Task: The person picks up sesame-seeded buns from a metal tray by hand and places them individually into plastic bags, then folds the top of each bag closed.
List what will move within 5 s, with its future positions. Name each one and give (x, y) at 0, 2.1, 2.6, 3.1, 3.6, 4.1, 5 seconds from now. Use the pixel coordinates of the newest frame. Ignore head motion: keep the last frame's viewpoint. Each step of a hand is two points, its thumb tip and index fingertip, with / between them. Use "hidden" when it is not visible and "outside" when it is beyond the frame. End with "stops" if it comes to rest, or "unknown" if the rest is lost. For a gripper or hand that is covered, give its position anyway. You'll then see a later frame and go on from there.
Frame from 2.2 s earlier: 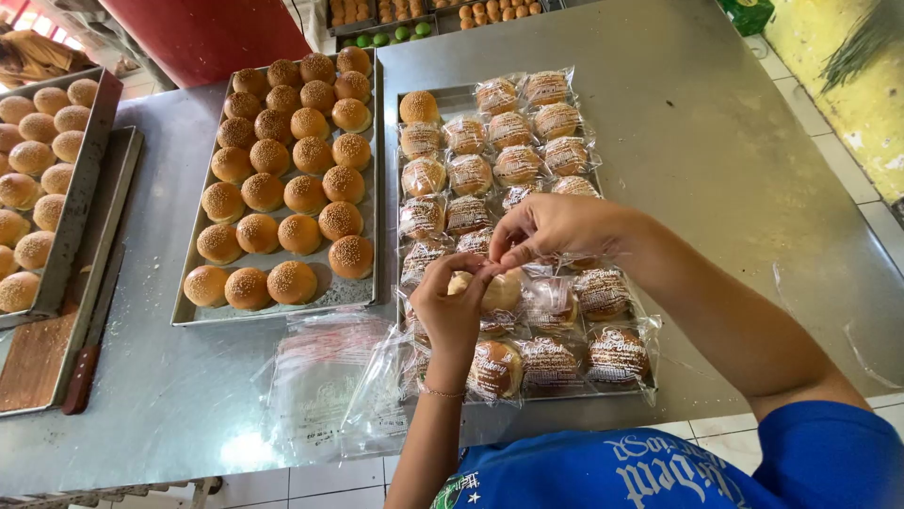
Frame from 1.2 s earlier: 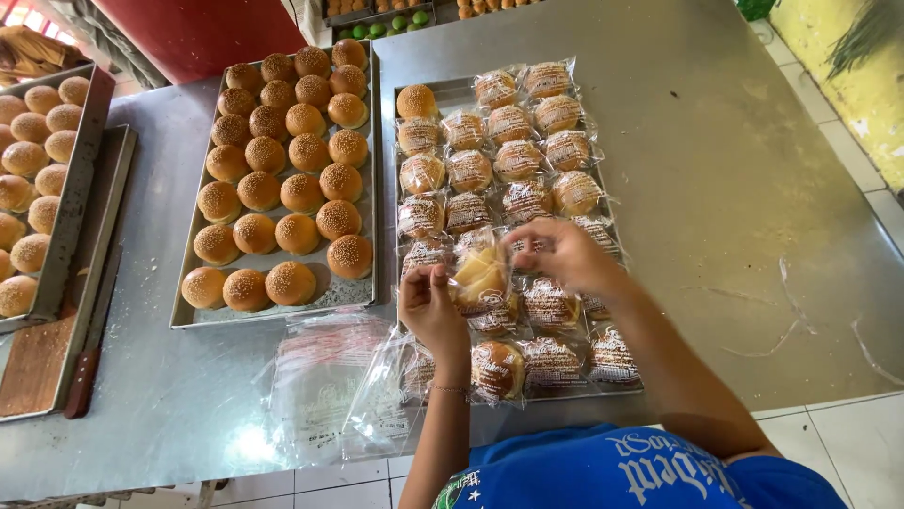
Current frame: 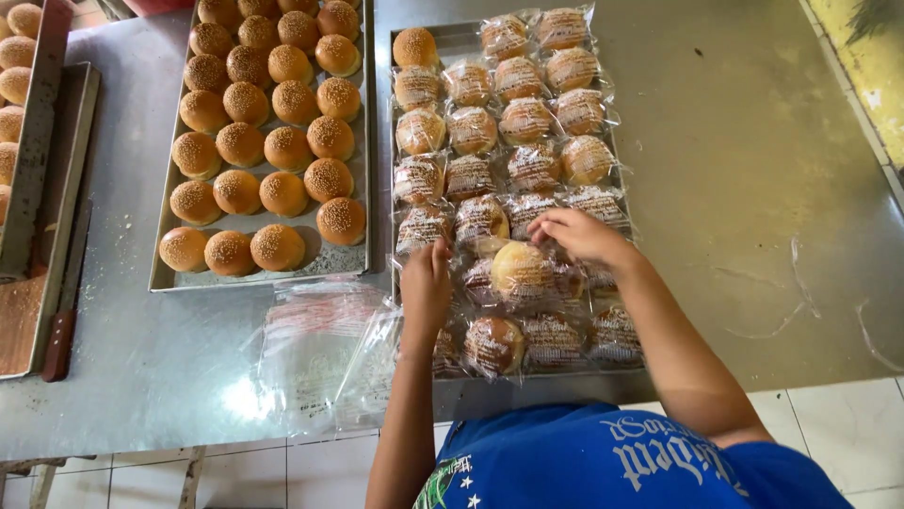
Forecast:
bun in printed plastic bag: (520, 271) (464, 28) stops
sesame bun: (414, 48) (409, 27) (406, 31) (401, 29) outside (485, 40) (596, 186)
clear printed plastic bag: hidden hidden hidden (237, 305) (304, 231) (478, 236) (532, 272)
right hand: (548, 225)/(537, 231) (412, 39)/(445, 47) (404, 39)/(435, 44) (403, 42)/(427, 47) (431, 26)/(414, 56) (512, 80)/(476, 103) (595, 163)/(537, 154)

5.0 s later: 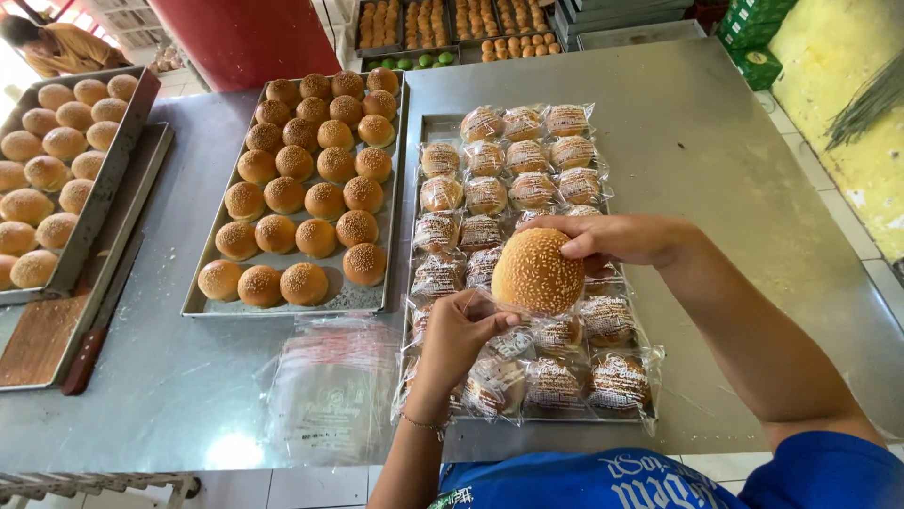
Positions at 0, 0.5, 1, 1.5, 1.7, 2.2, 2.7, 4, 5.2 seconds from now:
sesame bun: (538, 271) (524, 297) (520, 278) (530, 331) (500, 322) (509, 344) (521, 348) (516, 365) (501, 369)
clear printed plastic bag: (511, 336) (530, 348) (519, 350) (523, 369) (504, 350) (509, 351) (523, 346) (530, 374) (519, 377)
left hand: (529, 319)/(503, 328) (525, 331)/(509, 325) (493, 309)/(490, 314) (518, 320)/(511, 308) (475, 293)/(490, 298) (493, 293)/(504, 299) (477, 279)/(511, 274) (503, 328)/(503, 326) (516, 343)/(490, 324)
right hand: (570, 249)/(526, 235) (530, 299)/(498, 270) (548, 261)/(523, 242) (523, 334)/(521, 324) (518, 313)/(498, 282) (511, 312)/(517, 333) (529, 290)/(525, 303) (526, 330)/(518, 335) (519, 353)/(525, 359)

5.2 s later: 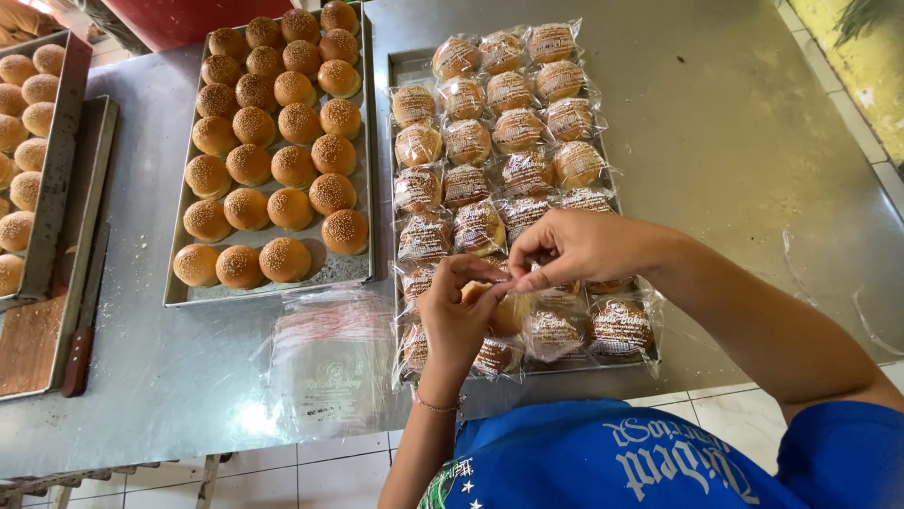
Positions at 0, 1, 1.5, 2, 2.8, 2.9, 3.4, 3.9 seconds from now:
sesame bun: (500, 308) (488, 272) (497, 282) (500, 282) (411, 71) (388, 26) (413, 47) outside
clear printed plastic bag: (520, 314) (489, 276) (497, 286) (500, 287) (409, 70) (386, 26) (413, 47) outside
left hand: (514, 281)/(485, 264) (452, 259)/(435, 268) (450, 272)/(458, 259) (446, 276)/(452, 288) (403, 91)/(367, 91) (392, 49)/(330, 27) (405, 55)/(381, 50) (365, 233)/(356, 218)
right hand: (518, 290)/(525, 296) (502, 266)/(500, 259) (538, 262)/(530, 260) (562, 278)/(546, 278) (655, 262)/(653, 232) (650, 269)/(654, 239) (721, 286)/(716, 278) (563, 254)/(567, 237)

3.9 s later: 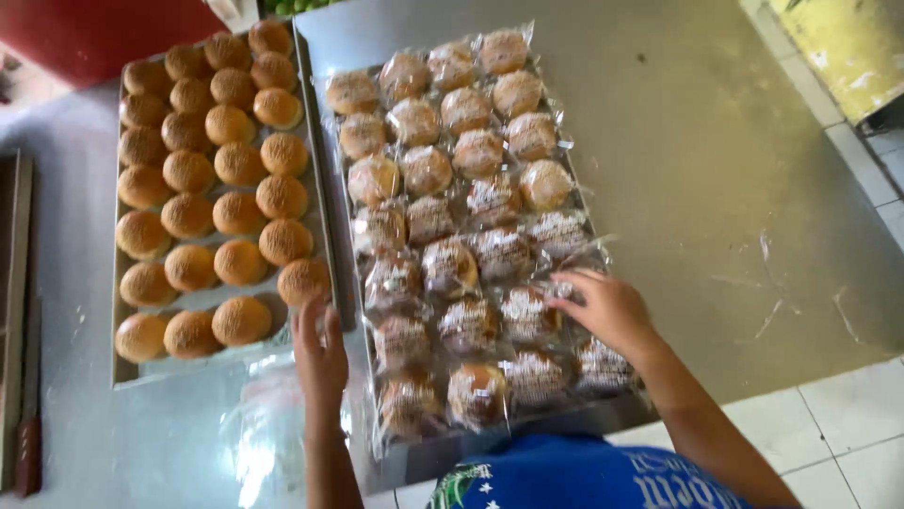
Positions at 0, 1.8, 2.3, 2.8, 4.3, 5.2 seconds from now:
metal tray of bagged buns: (473, 226) (621, 111) (662, 67) (657, 104) stops
metal tray of unwrapped sesame buns: (216, 192) (216, 192) (216, 192) (216, 192) (422, 237) (412, 248)
stack of clear plastic bags: (282, 428) (282, 428) (282, 428) (358, 414) (304, 455) (261, 376)
left hand: (334, 313)/(322, 295) (521, 211)/(505, 172) (564, 170)/(525, 130) (353, 425)/(290, 433) (281, 475)/(260, 488) (240, 378)/(206, 396)

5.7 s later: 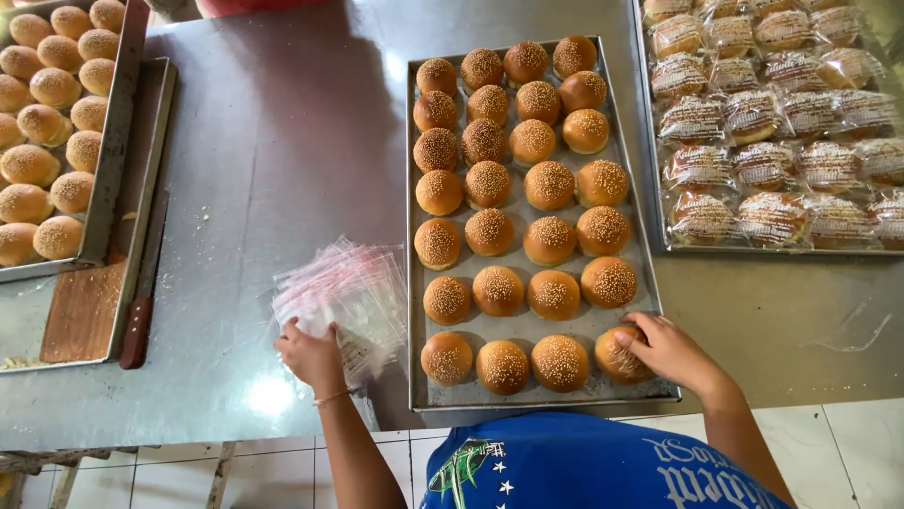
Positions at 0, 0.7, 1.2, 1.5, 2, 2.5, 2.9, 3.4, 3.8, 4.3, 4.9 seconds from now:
stack of clear plastic bags: (343, 311) (376, 341) stops
sesame bun: (623, 353) (616, 382) (660, 286) (568, 282) (563, 294) (561, 296) (551, 274) (554, 292) (563, 298) (556, 301) (557, 322)
clear printed plastic bag: hidden (347, 327) (497, 341) (523, 327) (533, 343) (567, 327) (564, 308) (563, 319) (564, 325) (552, 328) (561, 330)
left hand: (336, 326)/(297, 320) (330, 339)/(332, 331) (478, 350)/(480, 326) (541, 340)/(520, 318) (548, 340)/(532, 274) (556, 303)/(539, 266) (509, 266)/(523, 239) (524, 259)/(547, 247) (536, 260)/(544, 238) (559, 343)/(523, 326) (558, 302)/(547, 293)
right hand: (620, 337)/(625, 325) (610, 379)/(609, 357) (714, 298)/(655, 233) (591, 254)/(557, 253) (574, 272)/(552, 273) (571, 275)/(538, 259) (581, 272)/(559, 240) (565, 283)/(540, 265) (555, 316)/(553, 264) (571, 309)/(551, 268) (567, 301)/(546, 293)

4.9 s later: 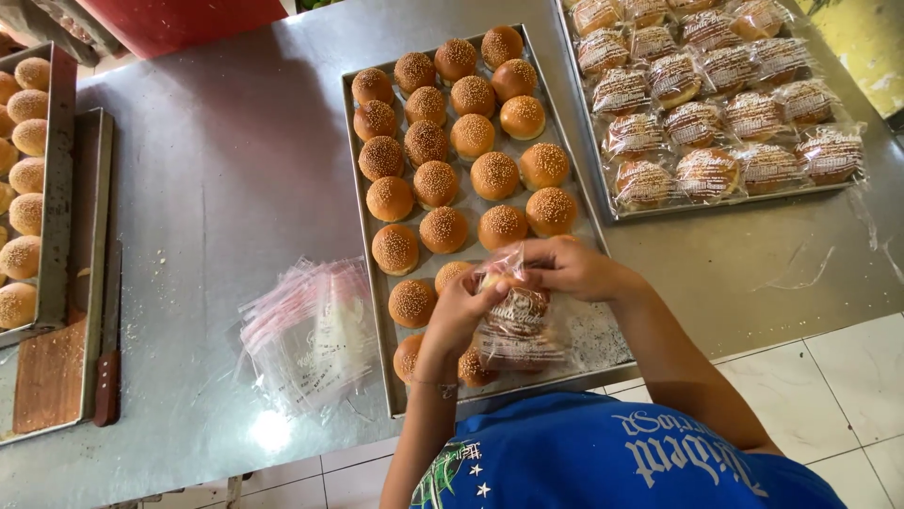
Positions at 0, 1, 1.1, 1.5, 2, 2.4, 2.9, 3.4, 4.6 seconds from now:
sesame bun: (516, 303) (515, 311) (515, 311) (523, 300) (512, 291) (504, 296) (464, 308) (454, 317) (460, 306)
clear printed plastic bag: (517, 310) (515, 307) (515, 307) (524, 293) (516, 285) (525, 293) (480, 303) (472, 318) (460, 308)
left hand: (512, 284)/(504, 277) (486, 253)/(496, 255) (493, 253)/(501, 259) (499, 252)/(503, 257) (484, 257)/(490, 267) (512, 273)/(504, 273) (450, 288)/(445, 286) (469, 292)/(459, 294) (411, 287)/(403, 292)
right hand: (513, 280)/(496, 276) (524, 257)/(509, 249) (528, 249)/(520, 257) (545, 244)/(537, 256) (570, 269)/(575, 285) (516, 273)/(514, 273) (535, 249)/(522, 262) (473, 296)/(476, 297) (499, 280)/(505, 281)

